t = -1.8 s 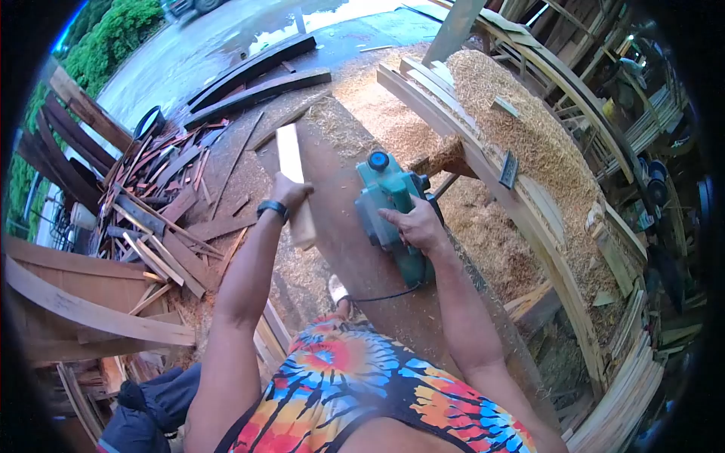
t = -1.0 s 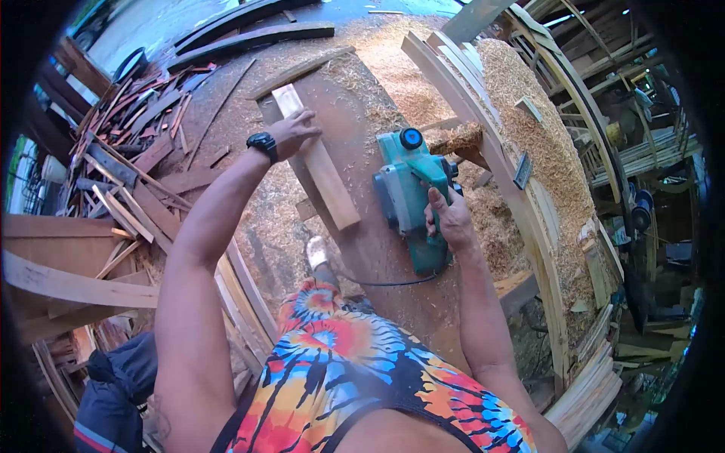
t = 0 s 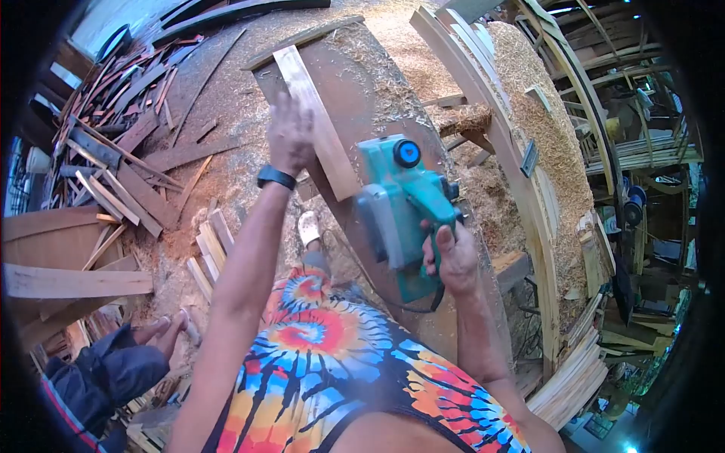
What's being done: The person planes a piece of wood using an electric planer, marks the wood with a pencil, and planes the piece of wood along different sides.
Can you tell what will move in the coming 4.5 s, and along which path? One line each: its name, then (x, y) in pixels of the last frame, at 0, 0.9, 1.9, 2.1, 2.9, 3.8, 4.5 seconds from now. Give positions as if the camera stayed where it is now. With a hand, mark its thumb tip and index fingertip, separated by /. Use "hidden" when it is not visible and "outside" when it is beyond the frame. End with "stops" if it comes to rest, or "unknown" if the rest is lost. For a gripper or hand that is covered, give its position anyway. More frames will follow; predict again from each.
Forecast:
green electric planer: (406, 213) (333, 142) (367, 206) (362, 192) (282, 53) (421, 177) (432, 183)
short pale wooden board: (318, 122) (318, 122) (313, 119) (312, 111) (302, 101) (311, 122) (317, 78)
left hand: (309, 115)/(298, 93) (263, 63)/(262, 51) (292, 70)/(267, 49) (291, 68)/(266, 47) (208, 57)/(230, 60) (350, 169)/(297, 152) (342, 108)/(336, 90)
right hand: (444, 228)/(424, 227) (345, 169)/(359, 185) (378, 261)/(392, 258) (370, 245)/(385, 246) (269, 28)/(284, 45) (435, 156)/(434, 173) (436, 156)/(435, 172)

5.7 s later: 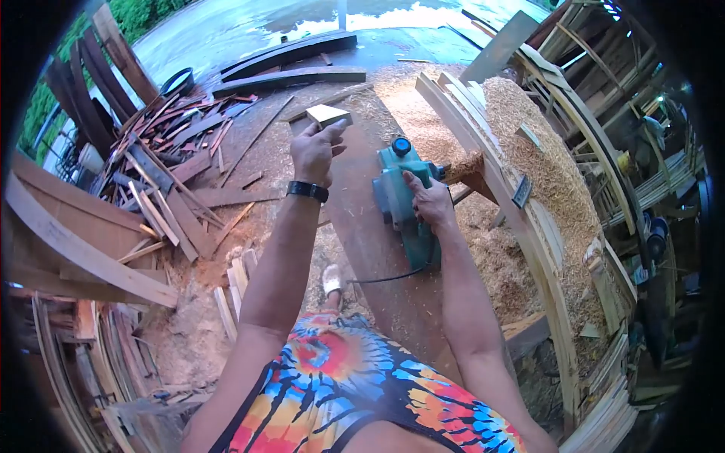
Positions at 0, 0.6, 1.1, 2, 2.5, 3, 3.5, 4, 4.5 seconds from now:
green electric planer: (408, 198) (406, 198) (392, 207) (320, 144) (318, 125) (436, 255) (445, 265) stops
short pale wooden board: (327, 117) (336, 148) (339, 165) (339, 165) (339, 165) (337, 160) (327, 131) (328, 116) (328, 113)
left hand: (340, 123)/(337, 119) (356, 192)/(330, 162) (313, 194)/(290, 177) (288, 233)/(287, 244) (288, 182)/(289, 185) (364, 192)/(330, 182) (344, 145)/(339, 134) (337, 121)/(334, 115) (340, 117)/(335, 110)
right hand: (405, 173)/(411, 191) (407, 178)/(411, 191) (393, 205)/(399, 213) (308, 154)/(324, 158) (313, 119)/(322, 122) (439, 265)/(446, 265) (442, 273)/(449, 267) stops

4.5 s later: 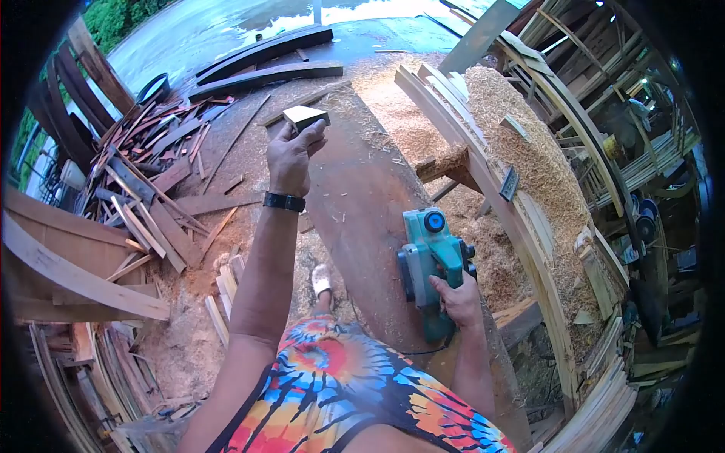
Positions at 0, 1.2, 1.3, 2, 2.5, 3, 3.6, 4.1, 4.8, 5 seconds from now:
green electric planer: (435, 268) (347, 235) (346, 233) (339, 215) (328, 192) (300, 133) (309, 152) (363, 246) (359, 233) (354, 223)
short pale wooden board: (305, 118) (320, 171) (320, 171) (313, 163) stops
left hand: (318, 124)/(312, 116) (301, 141)/(296, 122) (301, 142)/(296, 123) (302, 143)/(296, 124) (295, 138)/(289, 121) (249, 153)/(246, 149) (266, 150)/(265, 145) (359, 218)/(346, 210) (355, 216)/(340, 208) (350, 208)/(335, 200)
right hand: (433, 278)/(438, 274) (343, 263)/(360, 260) (345, 261)/(361, 259) (338, 243)/(352, 242) (327, 214)/(341, 214) (295, 134)/(309, 133) (302, 163)/(314, 155) (349, 276)/(363, 260) (354, 270)/(369, 265) (349, 260)/(364, 253)

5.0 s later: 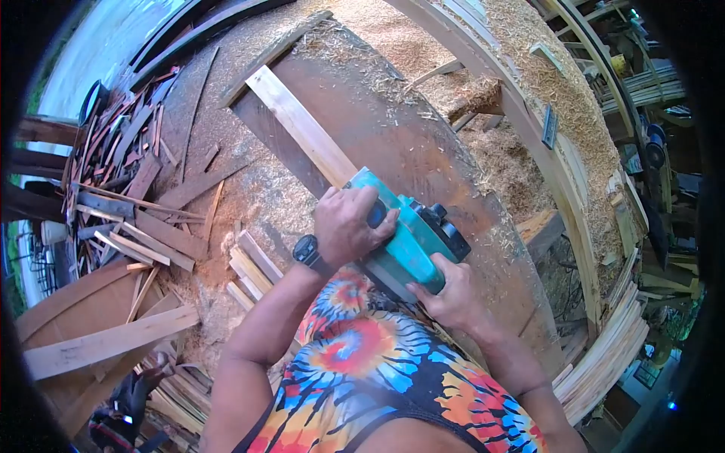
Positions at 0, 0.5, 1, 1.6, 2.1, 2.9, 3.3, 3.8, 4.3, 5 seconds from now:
green electric planer: (406, 236) (378, 199) (336, 151) (264, 83) (278, 103) (461, 291) (409, 276) (374, 233) (309, 135) (308, 133)
short pale wooden board: (310, 136) (310, 136) (310, 136) (310, 136) (310, 136) (310, 144) (311, 133) (300, 122) stops
left hand: (393, 213)/(371, 207) (362, 180)/(344, 167) (324, 133)/(306, 118) (187, 121)/(198, 122) (232, 153)/(238, 161) (305, 137)/(299, 130) (303, 123)/(300, 117) (274, 105)/(276, 109) (221, 126)/(232, 137) (251, 137)/(262, 141)
right hand: (411, 286)/(426, 271) (386, 253)/(399, 236) (346, 198)/(361, 181) (261, 100)/(276, 88) (282, 116)/(292, 90) (467, 323)/(472, 299) (414, 319)/(428, 300) (377, 284)/(397, 271) (297, 169)/(323, 158) (314, 143)/(326, 114)

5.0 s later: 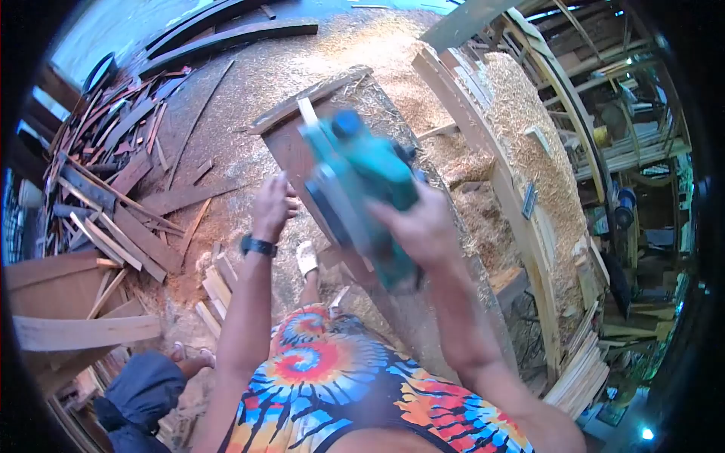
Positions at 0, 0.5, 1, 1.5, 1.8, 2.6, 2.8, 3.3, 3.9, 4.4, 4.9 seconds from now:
green electric planer: (365, 193) (464, 338) (446, 341) (399, 298) (374, 234) (385, 247) (455, 301) (483, 355) (410, 315) (357, 210) (288, 106)
short pale wooden board: (331, 168) (339, 195) (342, 183) (336, 165) (336, 165) (336, 165) (336, 165) (367, 255) (345, 189) stops
left hand: (283, 173)/(287, 178) (349, 205)/(299, 181) (356, 190)/(339, 174) (312, 170)/(303, 169) (268, 175)/(271, 181) (290, 184)/(290, 177) (319, 203)/(317, 201) (367, 215)/(336, 195) (328, 131)/(297, 123) (241, 156)/(243, 160) (233, 182)/(242, 193)
right hand: (372, 204)/(380, 179) (470, 359)/(474, 345) (447, 370)/(454, 353) (401, 334)/(411, 322) (369, 263)/(383, 251) (405, 257)/(397, 258) (497, 345)/(468, 318) (510, 384)/(490, 364) (438, 348)/(426, 340) (375, 231)/(379, 241) (287, 68)/(296, 102)

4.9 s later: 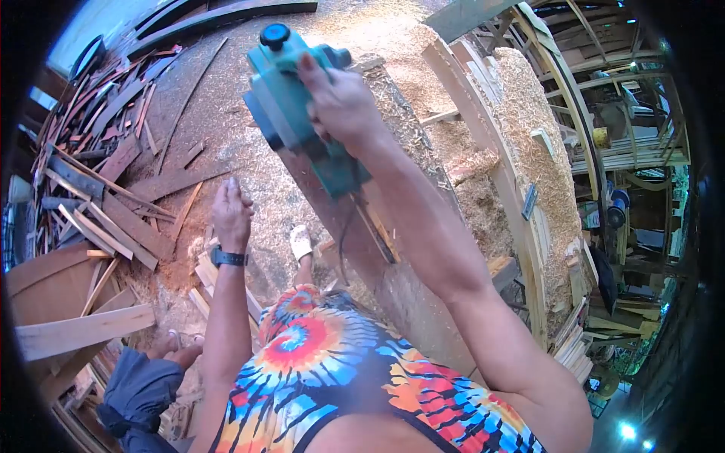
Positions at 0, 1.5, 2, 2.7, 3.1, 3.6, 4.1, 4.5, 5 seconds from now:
green electric planer: (300, 104) (315, 101) (403, 274) (369, 206) (317, 91) (426, 183) (445, 210) (474, 266) (474, 266)
short pale wooden board: (353, 198) (353, 198) (348, 171) (336, 159) (341, 167) (347, 178) (347, 196) (456, 305) (485, 399)
left hand: (233, 180)/(243, 190) (229, 166)/(241, 178) (331, 141)/(316, 148) (268, 143)/(272, 155) (246, 146)/(254, 158) (328, 137)/(316, 161) (332, 172)/(330, 169) (443, 261)/(438, 245) (473, 326)/(469, 318)
right hand: (302, 62)/(307, 98) (295, 56)/(307, 86) (445, 327)/(433, 314) (391, 241)/(396, 238) (281, 86)/(303, 99) (438, 201)/(443, 178) (456, 238)/(465, 218) (441, 344)/(481, 316) (479, 398)/(484, 400)

